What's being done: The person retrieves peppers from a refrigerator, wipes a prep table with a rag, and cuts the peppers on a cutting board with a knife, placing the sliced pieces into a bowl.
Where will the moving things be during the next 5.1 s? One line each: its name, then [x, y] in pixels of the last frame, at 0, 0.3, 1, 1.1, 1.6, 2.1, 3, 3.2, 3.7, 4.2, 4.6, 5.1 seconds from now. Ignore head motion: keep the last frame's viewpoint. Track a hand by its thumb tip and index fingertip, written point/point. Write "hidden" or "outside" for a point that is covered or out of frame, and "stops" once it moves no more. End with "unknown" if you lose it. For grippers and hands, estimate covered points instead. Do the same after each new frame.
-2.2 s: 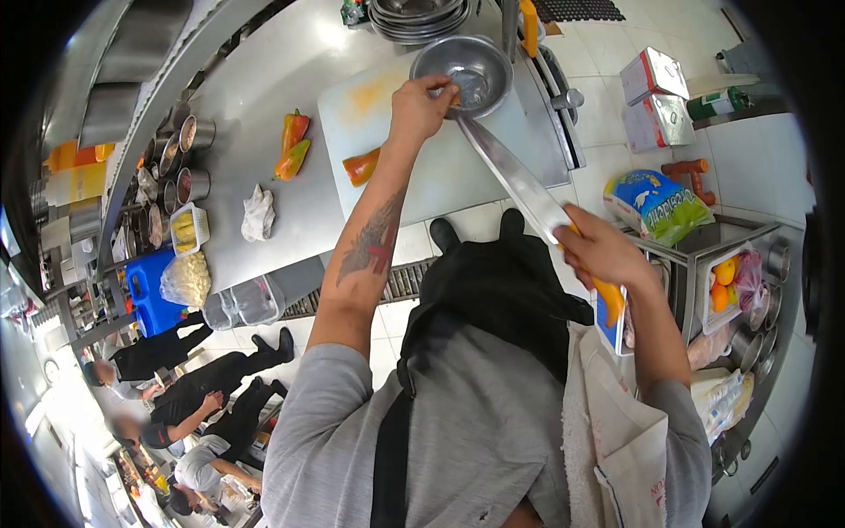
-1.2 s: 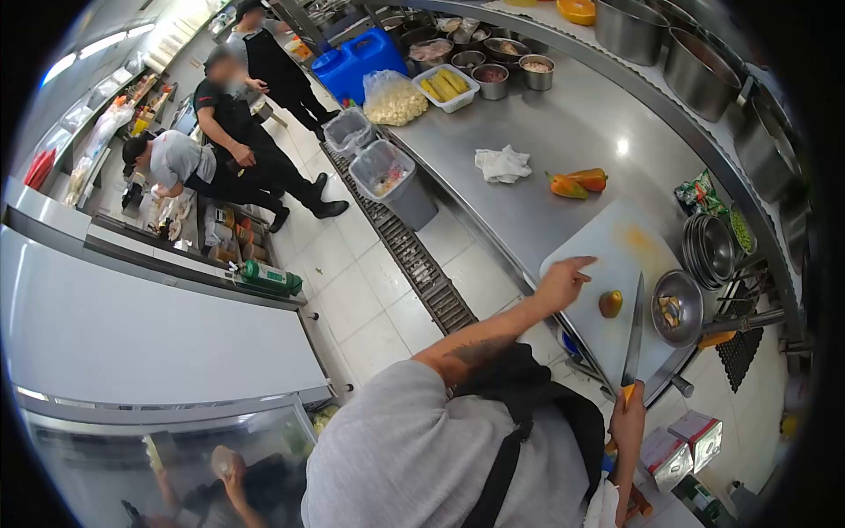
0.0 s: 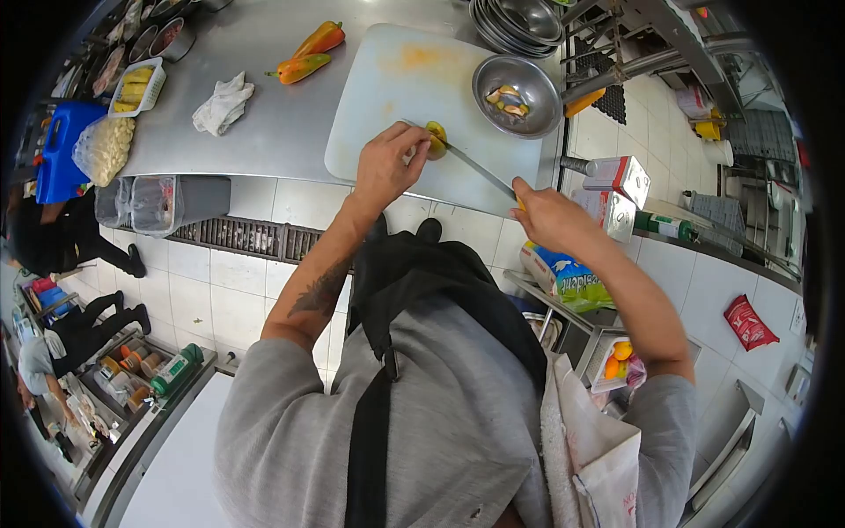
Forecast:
chef's knife with orange handle: [491, 178] [477, 185] [481, 189] [473, 193] [450, 213] [470, 213] [502, 243] [498, 249] [468, 252] [464, 235] [491, 269] [467, 245]
yellow-orange pepper: [434, 140] [434, 132] [454, 123] [454, 123] [454, 123] [454, 123] [454, 123] [462, 154] [460, 174] [455, 171] [456, 189] [456, 178]
left hand: [426, 146]/[427, 140] [446, 146]/[425, 126] [390, 118]/[387, 99] [405, 128]/[405, 106] [415, 141]/[418, 121] [431, 121]/[424, 107] [455, 105]/[454, 98] [459, 148]/[463, 134] [458, 177]/[462, 158] [453, 172]/[460, 157] [469, 167]/[480, 168] [458, 175]/[440, 175]
right hand: [516, 212]/[524, 197] [497, 225]/[506, 210] [485, 227]/[495, 228] [477, 232]/[489, 232] [449, 260]/[465, 259] [475, 255]/[484, 247] [505, 280]/[508, 278] [500, 277]/[509, 259] [462, 283]/[484, 256] [455, 269]/[480, 243] [479, 298]/[502, 276] [454, 273]/[480, 251]

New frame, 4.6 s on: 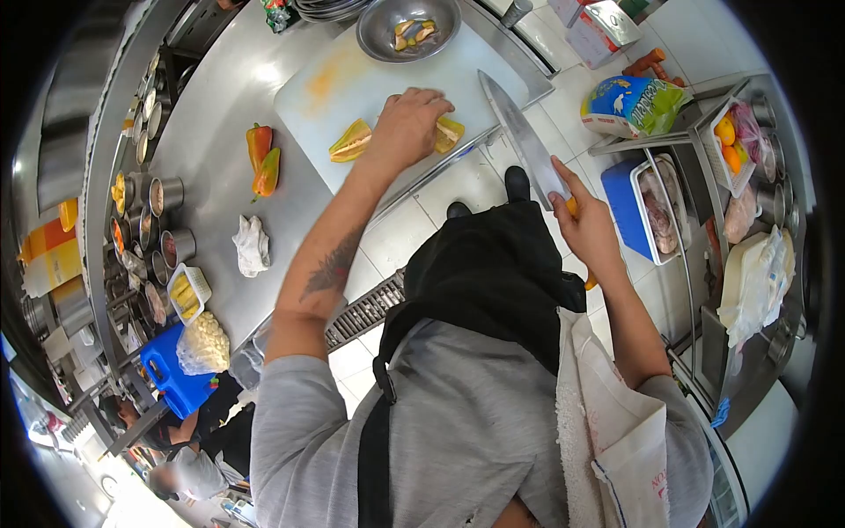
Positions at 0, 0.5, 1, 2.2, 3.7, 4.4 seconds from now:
chef's knife with orange handle: [539, 165] [500, 165] [499, 171] [476, 156] [624, 21] [636, 15]
pale strip of pepper pith: hidden hidden hidden [443, 122] outside hidden
left hand: [431, 108]/[441, 100] [439, 121]/[430, 136] [448, 128]/[442, 120] [441, 135]/[437, 129] [588, 7]/outside [472, 1]/[452, 9]
right hand: [554, 198]/[555, 161] [515, 198]/[517, 159] [517, 210]/[520, 169] [489, 179]/[489, 143] [637, 41]/[628, 18] [654, 40]/[649, 23]

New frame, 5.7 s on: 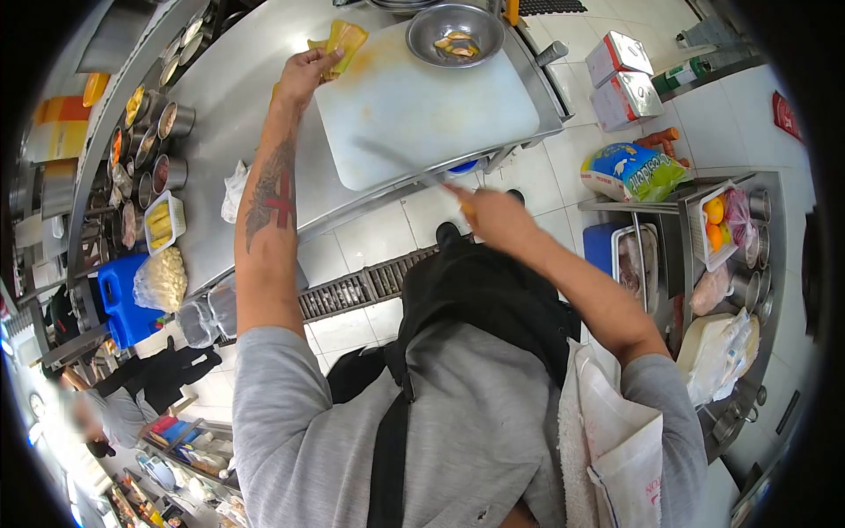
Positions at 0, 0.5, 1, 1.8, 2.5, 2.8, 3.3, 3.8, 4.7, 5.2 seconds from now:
chef's knife with orange handle: [425, 174] [535, 173] [572, 150] [532, 172] [489, 189] [477, 166] [477, 173] [469, 169] [470, 174] [447, 202]
yellow-orange pepper: [346, 44] [368, 98] [376, 98] [444, 133] [447, 135] [445, 137] [447, 135] [439, 136] [449, 139] [442, 138]
yellow pepper half: [321, 48] [348, 86] [346, 91] [344, 100] stops
pale strip of pepper pith: hidden hidden hidden hidden hidden hidden hidden hidden [437, 144] [430, 170]
left hand: [344, 53]/[340, 64] [362, 106]/[345, 100] [365, 100]/[353, 90] [439, 140]/[424, 129] [447, 146]/[445, 137] [444, 146]/[443, 137] [438, 145]/[437, 140] [462, 117]/[443, 106] [447, 127]/[441, 115] [420, 100]/[417, 89]
right hand: [470, 212]/[452, 185] [558, 230]/[558, 196] [576, 195]/[586, 183] [545, 210]/[550, 181] [503, 222]/[507, 183] [488, 188]/[490, 152] [490, 195]/[489, 160] [473, 184]/[474, 149] [490, 196]/[478, 162] [464, 215]/[457, 184]

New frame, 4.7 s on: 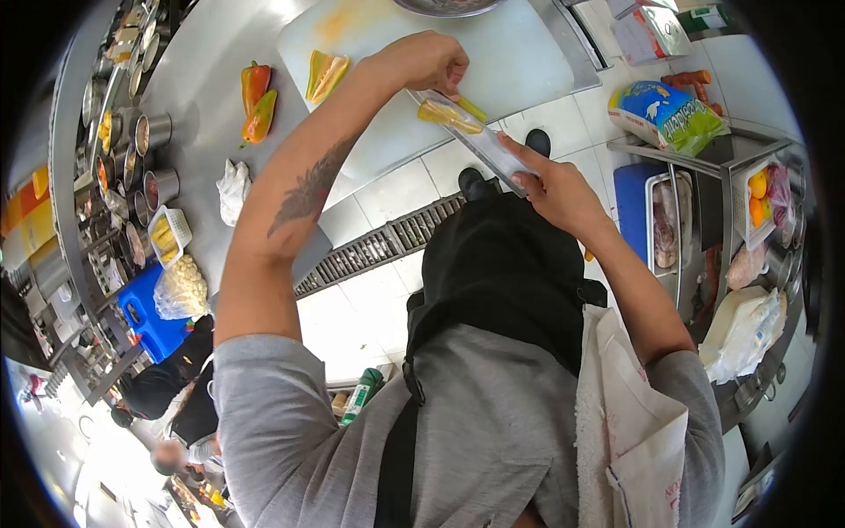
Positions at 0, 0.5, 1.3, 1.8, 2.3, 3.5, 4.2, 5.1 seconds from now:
chef's knife with orange handle: [494, 153] [469, 197] [722, 133] [579, 154] [542, 137] [519, 134] [475, 138] [470, 122]
yellow-orange pepper: [463, 107] [454, 107] [454, 107] [453, 109] [460, 104] [462, 83] [450, 79] [393, 57]
pale strip of pepper pith: [449, 117] [443, 157] outside hidden hidden hidden hidden hidden
left hand: [458, 92]/[448, 78] [417, 68]/[411, 53] outside [435, 110]/[442, 89] [462, 130]/[449, 108] [434, 129]/[440, 109] [428, 128]/[426, 116] [438, 22]/[432, 13]
right hand: [521, 180]/[503, 137] [491, 213]/[479, 171] [732, 144]/[722, 117] [597, 202]/[604, 183] [575, 181]/[582, 171] [568, 173]/[570, 158] [529, 184]/[522, 166] [487, 145]/[490, 144]

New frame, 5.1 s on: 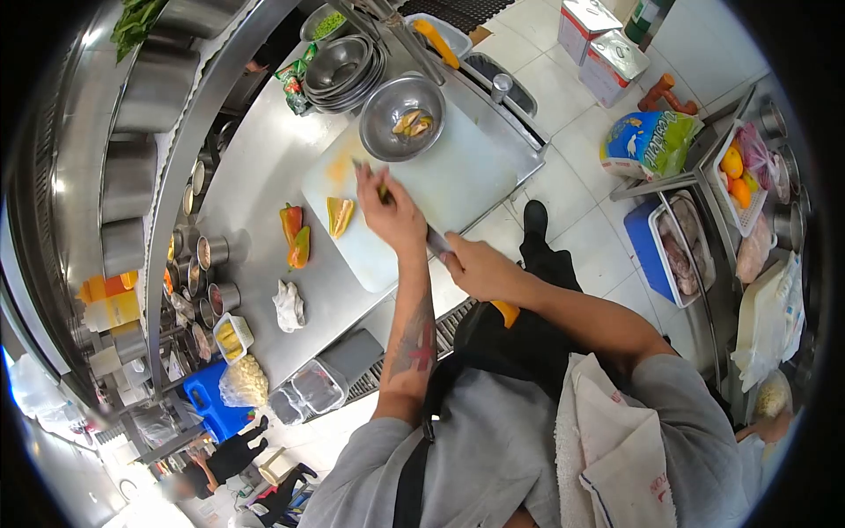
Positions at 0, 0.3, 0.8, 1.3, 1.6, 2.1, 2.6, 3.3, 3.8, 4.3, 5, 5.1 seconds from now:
chef's knife with orange handle: [433, 240] [518, 239] [456, 244] [440, 262] [444, 254] [445, 260] [425, 232] [459, 256] [424, 269] [415, 261] [396, 254] [390, 254]
yellow-orange pepper: [384, 193] [412, 121] stops
yellow pepper half: [339, 215] [339, 215] [393, 230] [400, 230] [402, 233] [405, 227] [401, 228] [397, 237] [380, 238] [373, 234] [371, 225] [378, 226]
left hand: [391, 176]/[387, 168] [346, 121]/[333, 118] [378, 229]/[373, 237] [389, 230]/[392, 241] [389, 226]/[379, 234] [396, 226]/[382, 229] [393, 232]/[383, 232] [394, 239]/[386, 236] [384, 245]/[381, 248] [373, 239]/[371, 239] [363, 241]/[356, 245] [361, 241]/[353, 246]
right hand: [447, 254]/[453, 251] [538, 267]/[547, 269] [486, 276]/[488, 256] [464, 286]/[469, 266] [478, 280]/[464, 250] [483, 292]/[462, 252] [455, 243]/[433, 211] [477, 279]/[468, 240] [455, 285]/[436, 254] [438, 272]/[421, 246] [422, 267]/[402, 244] [423, 267]/[399, 244]

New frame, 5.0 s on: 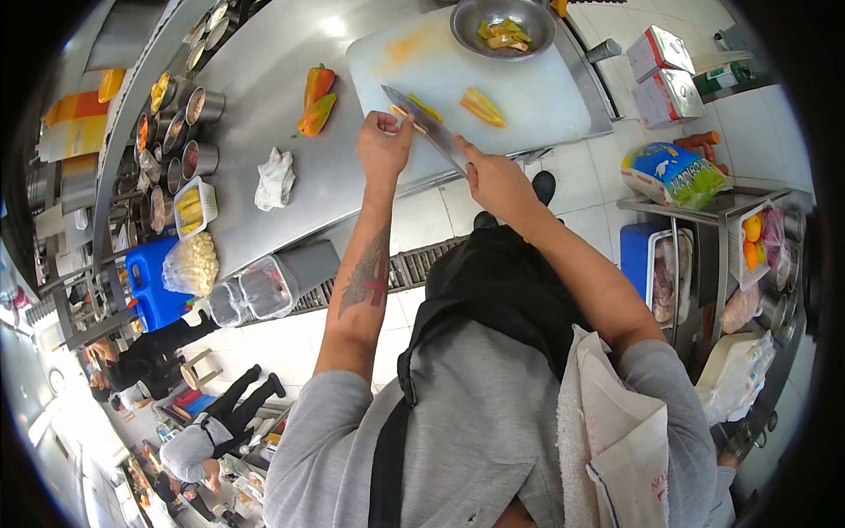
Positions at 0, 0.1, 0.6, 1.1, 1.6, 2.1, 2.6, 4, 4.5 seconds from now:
chef's knife with orange handle: [446, 145] [440, 143] [548, 197] [594, 180] [594, 187] [494, 135] [487, 137] [576, 158] [500, 174]
yellow pepper half: [420, 111] [426, 115] [426, 115] [426, 115] [427, 122] [443, 112] [440, 114] [445, 85] [445, 85]
yellow pepper wedge: [483, 107] [483, 107] [483, 107] [483, 107] [483, 107] [483, 107] [483, 107] [491, 114] [445, 147]
pale strip of pepper pith: [404, 117] [408, 125] [407, 143] outside hidden hidden hidden hidden hidden
left hand: [408, 122]/[397, 124] [405, 121]/[391, 124] [396, 142]/[396, 131] outside [426, 130]/[444, 109] [428, 135]/[429, 113] [423, 133]/[427, 116] [469, 125]/[483, 116] [432, 161]/[433, 149]
right hand: [470, 170]/[457, 138] [470, 171]/[456, 137] [574, 230]/[564, 189] [602, 211]/[606, 178] [595, 232]/[599, 216] [533, 167]/[536, 155] [527, 173]/[526, 163] [585, 188]/[597, 182] [552, 220]/[545, 196]

